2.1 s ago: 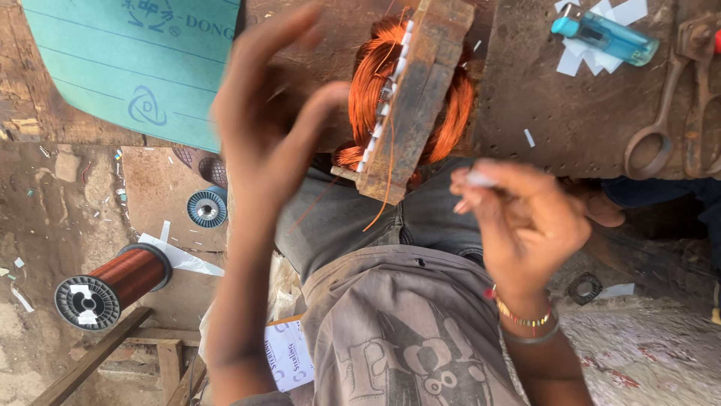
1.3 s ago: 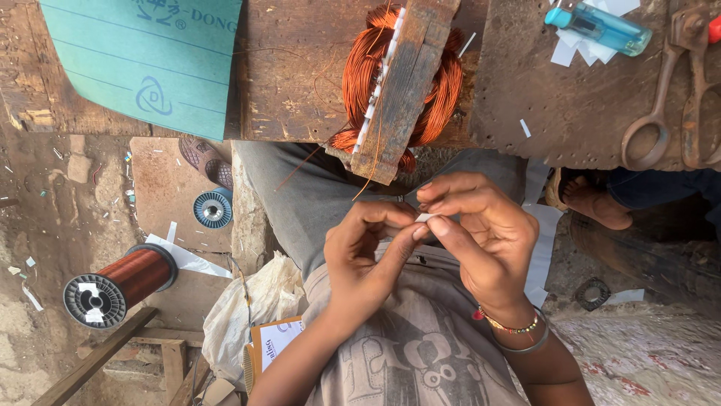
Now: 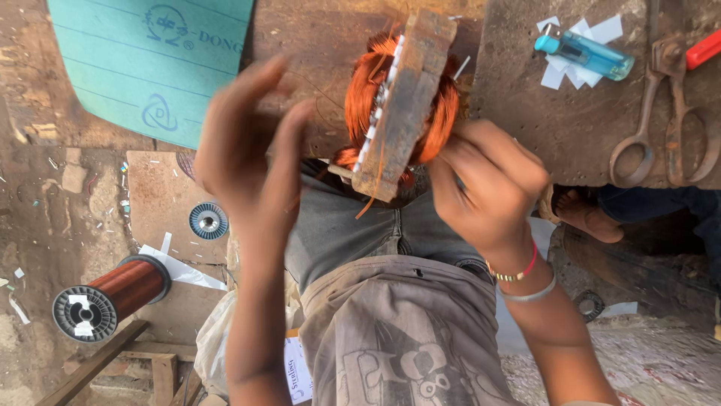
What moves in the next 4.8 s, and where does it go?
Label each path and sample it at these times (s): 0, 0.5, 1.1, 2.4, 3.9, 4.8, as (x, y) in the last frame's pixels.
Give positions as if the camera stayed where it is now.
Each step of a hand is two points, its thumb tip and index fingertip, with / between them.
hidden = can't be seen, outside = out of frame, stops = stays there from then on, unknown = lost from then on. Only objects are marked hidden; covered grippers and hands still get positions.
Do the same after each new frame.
motor stator with copper windings: (403, 106) (402, 94) (408, 95) (398, 85) (405, 89) (398, 89)
left hand: (309, 115)/(282, 86) (362, 98)/(359, 34) (367, 98)/(373, 27) (352, 91)/(366, 32) (352, 104)/(401, 20) (376, 98)/(391, 28)
right hand: (442, 147)/(440, 143) (416, 133)/(418, 119) (423, 133)/(424, 118) (441, 111)/(435, 104) (438, 120)/(454, 135) (469, 109)/(463, 112)

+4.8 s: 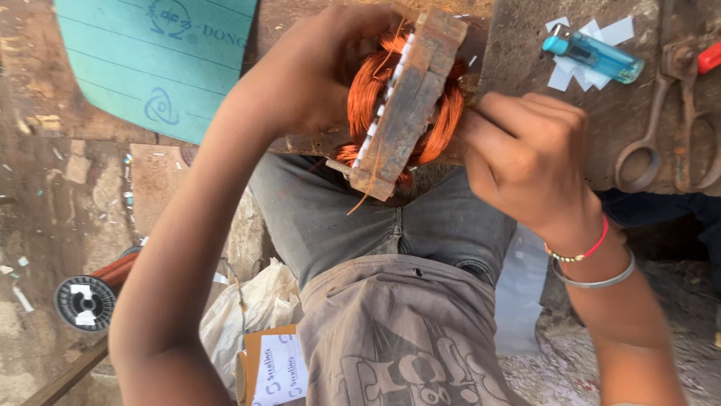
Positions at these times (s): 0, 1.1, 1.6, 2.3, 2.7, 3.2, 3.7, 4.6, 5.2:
motor stator with copper windings: (407, 104) (409, 105) (400, 104) (385, 88) (399, 96) (404, 103) (419, 72) (406, 82) (414, 82)
left hand: (385, 109)/(402, 41) (378, 115)/(418, 56) (398, 107)/(400, 70) (358, 95)/(387, 65) (373, 96)/(379, 37) (410, 114)/(391, 87) (453, 25)/(372, 51) (357, 68)/(362, 66) (352, 77)/(365, 75)
right hand: (477, 124)/(470, 127) (448, 153)/(450, 151) (452, 140)/(448, 140) (432, 124)/(435, 131) (426, 153)/(430, 155) (441, 183)/(448, 163) (398, 174)/(415, 114) (438, 127)/(428, 116) (435, 116)/(433, 100)

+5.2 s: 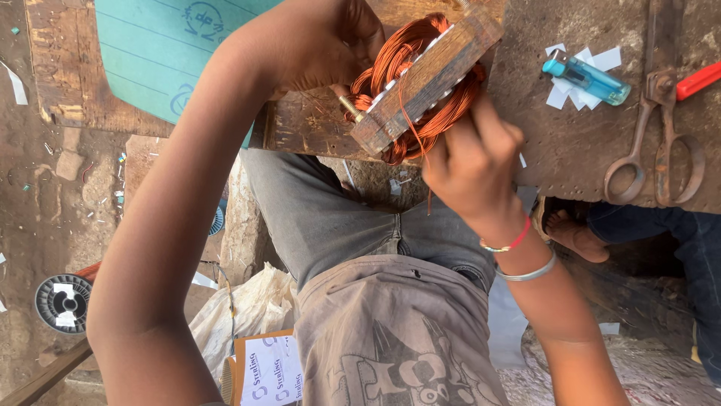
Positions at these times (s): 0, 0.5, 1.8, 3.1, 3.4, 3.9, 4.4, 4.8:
motor stator with copper windings: (421, 88) (420, 87) (423, 97) (427, 115) (435, 123) (445, 114) (436, 111) (431, 107)
left hand: (363, 81)/(376, 80) (356, 80)/(366, 78) outside (379, 103)/(393, 83) (381, 104)/(391, 84) (380, 105)/(393, 84) (387, 65)/(384, 67) (374, 101)/(391, 75)
right hand: (440, 120)/(439, 105) (435, 127)/(430, 113) (423, 149)/(423, 136) (426, 168)/(427, 165) (426, 171)/(420, 165) (444, 177)/(462, 179) (465, 178)/(471, 154) (418, 148)/(436, 127)

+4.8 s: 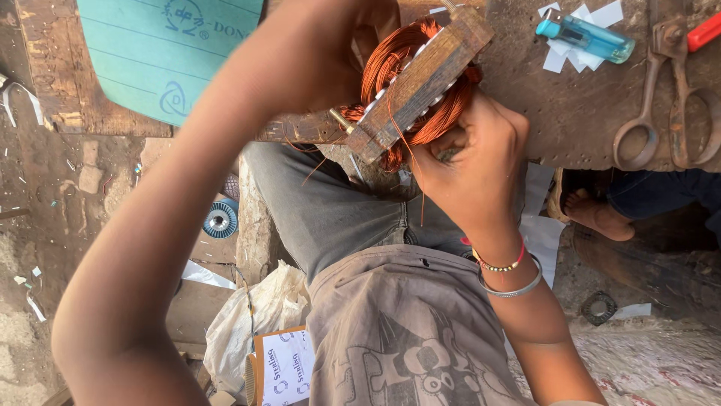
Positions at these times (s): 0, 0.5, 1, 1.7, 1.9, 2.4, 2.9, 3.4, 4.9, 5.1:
motor stator with copper windings: (419, 87) (416, 78) (414, 82) (406, 83) (407, 84) (404, 86) (399, 86) (400, 90) (391, 92) (394, 92)
left hand: (360, 86)/(376, 57) (381, 87)/(389, 59) (379, 93)/(401, 43) (354, 100)/(364, 74) (355, 105)/(371, 74) (349, 105)/(363, 69) (350, 107)/(355, 78) (346, 106)/(367, 81) (363, 107)/(361, 85) (352, 110)/(365, 85)
right hand: (408, 131)/(425, 107) (410, 119)/(416, 99) (403, 115)/(419, 96) (416, 121)/(415, 95) (409, 120)/(410, 94) (405, 120)/(410, 96) (414, 118)/(413, 92) (413, 118)/(413, 95) (420, 110)/(427, 102) (414, 111)/(417, 98)

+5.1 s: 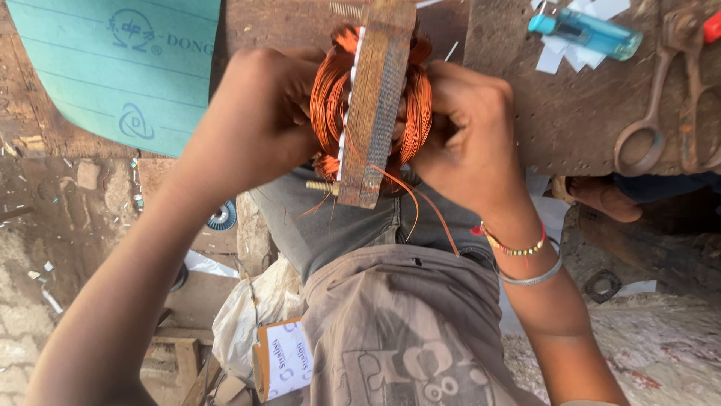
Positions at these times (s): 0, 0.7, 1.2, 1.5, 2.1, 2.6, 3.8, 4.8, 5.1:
motor stator with copper windings: (374, 105) (373, 101) (367, 102) (372, 102) (378, 99) (378, 94) (387, 105) (388, 100) (396, 104)
left hand: (329, 126)/(342, 98) (325, 123)/(349, 90) (335, 125)/(342, 92) (341, 115)/(346, 88) (336, 112)/(350, 87) (344, 99)/(352, 71) (339, 113)/(353, 85) (343, 105)/(331, 97) (356, 102)/(342, 94)
right hand: (397, 123)/(400, 110) (396, 123)/(404, 103) (411, 128)/(415, 124) (417, 159)/(404, 130) (419, 162)/(395, 130) (431, 160)/(417, 163) (383, 137)/(410, 116) (431, 155)/(440, 170) (405, 164)/(408, 163)

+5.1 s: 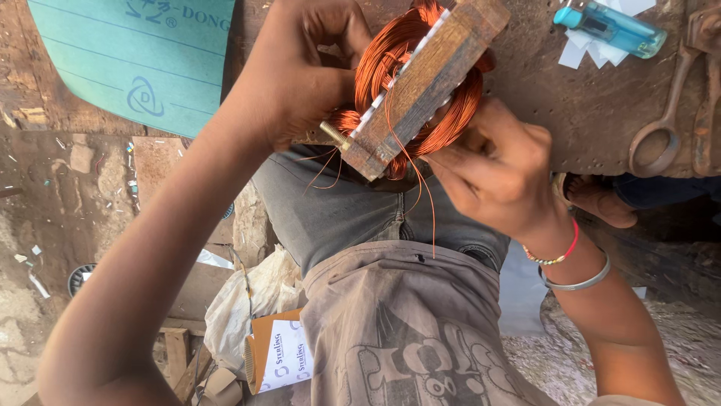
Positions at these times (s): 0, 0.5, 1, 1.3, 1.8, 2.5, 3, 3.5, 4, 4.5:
motor stator with copper windings: (422, 88) (437, 89) (429, 73) (416, 75) (426, 88) (432, 88) (437, 87) (435, 85) (433, 81) (433, 78)
left hand: (380, 84)/(368, 75) (389, 95)/(382, 76) (389, 90)/(383, 65) (388, 89)/(388, 60) (371, 90)/(403, 52) (380, 88)/(400, 66) (376, 90)/(391, 70) (396, 91)/(422, 49) (395, 91)/(401, 49) (381, 87)/(388, 63)
right hand: (427, 151)/(431, 149) (447, 137)/(438, 132) (447, 122)/(439, 121) (454, 126)/(450, 112) (426, 125)/(441, 127) (436, 129)/(454, 137) (416, 128)/(452, 134) (426, 125)/(442, 121) (438, 170)/(456, 188) (442, 117)/(458, 118)

